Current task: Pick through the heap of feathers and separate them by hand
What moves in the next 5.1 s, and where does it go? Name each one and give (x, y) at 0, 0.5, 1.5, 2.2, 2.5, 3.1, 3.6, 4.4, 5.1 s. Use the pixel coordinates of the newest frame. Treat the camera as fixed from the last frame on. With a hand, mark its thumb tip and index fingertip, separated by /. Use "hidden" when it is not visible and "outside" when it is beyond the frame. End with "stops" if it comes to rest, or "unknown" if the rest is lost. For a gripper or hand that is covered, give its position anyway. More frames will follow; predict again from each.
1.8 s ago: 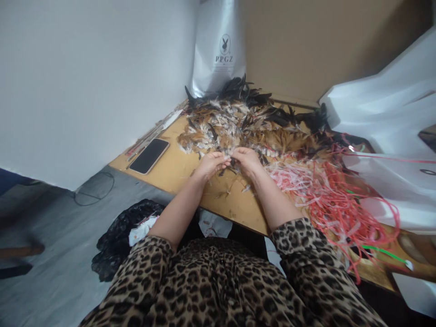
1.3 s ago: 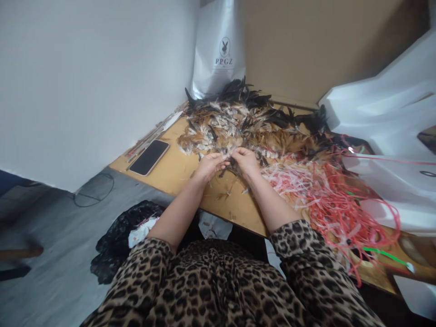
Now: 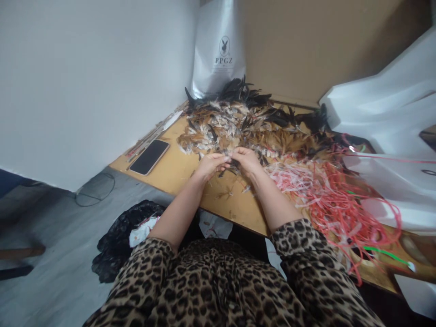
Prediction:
left hand: (230, 158)/(230, 160) (230, 160)/(230, 163) (230, 158)/(229, 161) (230, 159)/(229, 161) (230, 158)/(229, 160) (224, 153)/(226, 151) (227, 156)/(228, 158) (220, 153)/(222, 152) (227, 160)/(228, 159)
right hand: (229, 154)/(233, 156) (229, 155)/(231, 156) (228, 154)/(231, 156) (229, 154)/(231, 155) (229, 153)/(230, 155) (228, 165)/(224, 151) (227, 166)/(222, 151) (228, 161)/(225, 153) (229, 157)/(229, 153)

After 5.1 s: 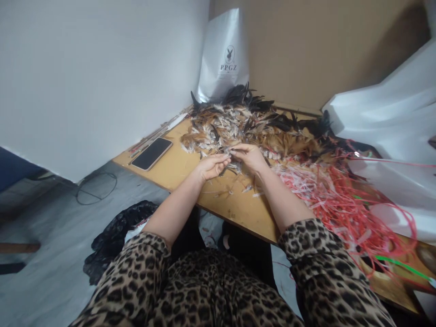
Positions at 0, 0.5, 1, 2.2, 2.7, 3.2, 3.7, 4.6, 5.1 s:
small bunch of brown and black feathers: (230, 153) (229, 149) (230, 150) (227, 148) (228, 148) (228, 148) (219, 143) (225, 148) (223, 144)
left hand: (228, 158)/(229, 157) (227, 151)/(227, 152) (229, 154)/(230, 155) (226, 152)/(227, 151) (230, 154)/(231, 155) (231, 156)/(232, 157) (219, 147)/(219, 146) (224, 154)/(226, 153) (224, 150)/(225, 149)
right hand: (230, 153)/(230, 150) (231, 147)/(233, 150) (229, 149)/(234, 152) (226, 155)/(229, 152) (228, 150)/(235, 156) (227, 150)/(237, 156) (232, 159)/(231, 157) (244, 141)/(243, 142) (235, 141)/(237, 146)

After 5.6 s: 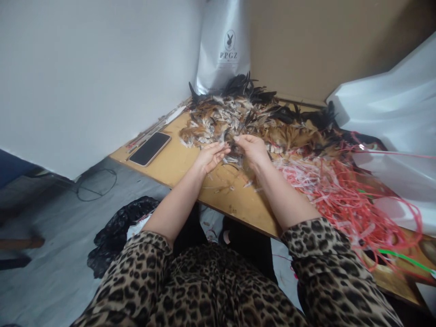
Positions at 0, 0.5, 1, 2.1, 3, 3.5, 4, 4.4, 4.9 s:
right hand: (233, 137)/(236, 142) (231, 139)/(232, 144) (229, 147)/(230, 149) (230, 141)/(234, 146) (233, 154)/(233, 156) (237, 153)/(237, 155) (236, 140)/(240, 144) (233, 142)/(234, 143) (233, 141)/(239, 146)

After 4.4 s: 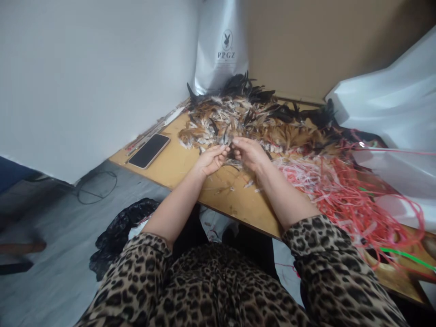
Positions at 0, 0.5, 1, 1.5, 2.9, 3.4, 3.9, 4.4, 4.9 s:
small bunch of brown and black feathers: (226, 139) (227, 138) (230, 141) (228, 139) (216, 136) (226, 140) (229, 141) (222, 137) (217, 134)
left hand: (225, 148)/(226, 147) (226, 148)/(229, 146) (232, 150)/(232, 152) (231, 148)/(230, 150) (220, 141)/(220, 142) (228, 148)/(230, 149) (232, 149)/(231, 152) (225, 143)/(225, 146) (220, 141)/(221, 143)
right hand: (232, 142)/(234, 143) (233, 142)/(238, 146) (231, 144)/(236, 148) (230, 144)/(232, 147) (234, 155)/(235, 155) (229, 145)/(231, 145) (231, 145)/(234, 146) (235, 147)/(234, 148) (240, 155)/(238, 156)

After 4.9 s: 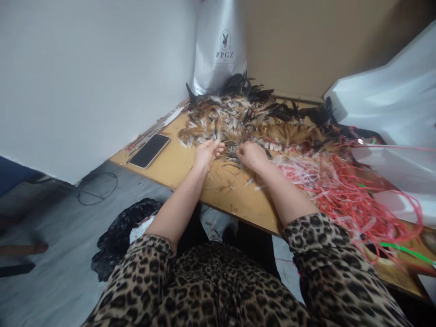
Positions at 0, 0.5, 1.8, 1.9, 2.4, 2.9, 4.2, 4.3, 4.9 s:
small bunch of brown and black feathers: (217, 134) (223, 137) (227, 139) (227, 140) (219, 135) (218, 135) (226, 140) stops
left hand: (219, 140)/(221, 142) (226, 144)/(227, 146) (230, 148)/(230, 149) (231, 148)/(230, 151) (222, 142)/(222, 144) (221, 142)/(222, 143) (227, 149)/(228, 148) (227, 148)/(229, 148) (231, 149)/(231, 152)
right hand: (239, 153)/(238, 155) (237, 140)/(240, 141) (229, 144)/(232, 146) (229, 145)/(232, 146) (239, 154)/(238, 156) (237, 149)/(237, 151) (232, 146)/(236, 147) stops

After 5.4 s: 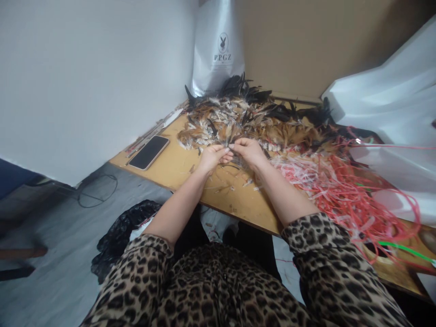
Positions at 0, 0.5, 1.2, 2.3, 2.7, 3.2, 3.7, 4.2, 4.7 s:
small bunch of brown and black feathers: (228, 141) (218, 136) (215, 136) (234, 136) (233, 138) (232, 137) (220, 132) stops
left hand: (231, 149)/(230, 151) (222, 143)/(223, 145) (219, 142)/(220, 144) (235, 144)/(236, 146) (236, 146)/(235, 148) (236, 145)/(235, 148) (223, 136)/(223, 139) stops
right hand: (229, 145)/(234, 149) (232, 146)/(233, 147) (235, 148)/(236, 151) (236, 140)/(239, 143) (236, 142)/(238, 144) (234, 140)/(238, 144) (238, 145)/(236, 146) (232, 148)/(232, 150) (233, 149)/(233, 150)

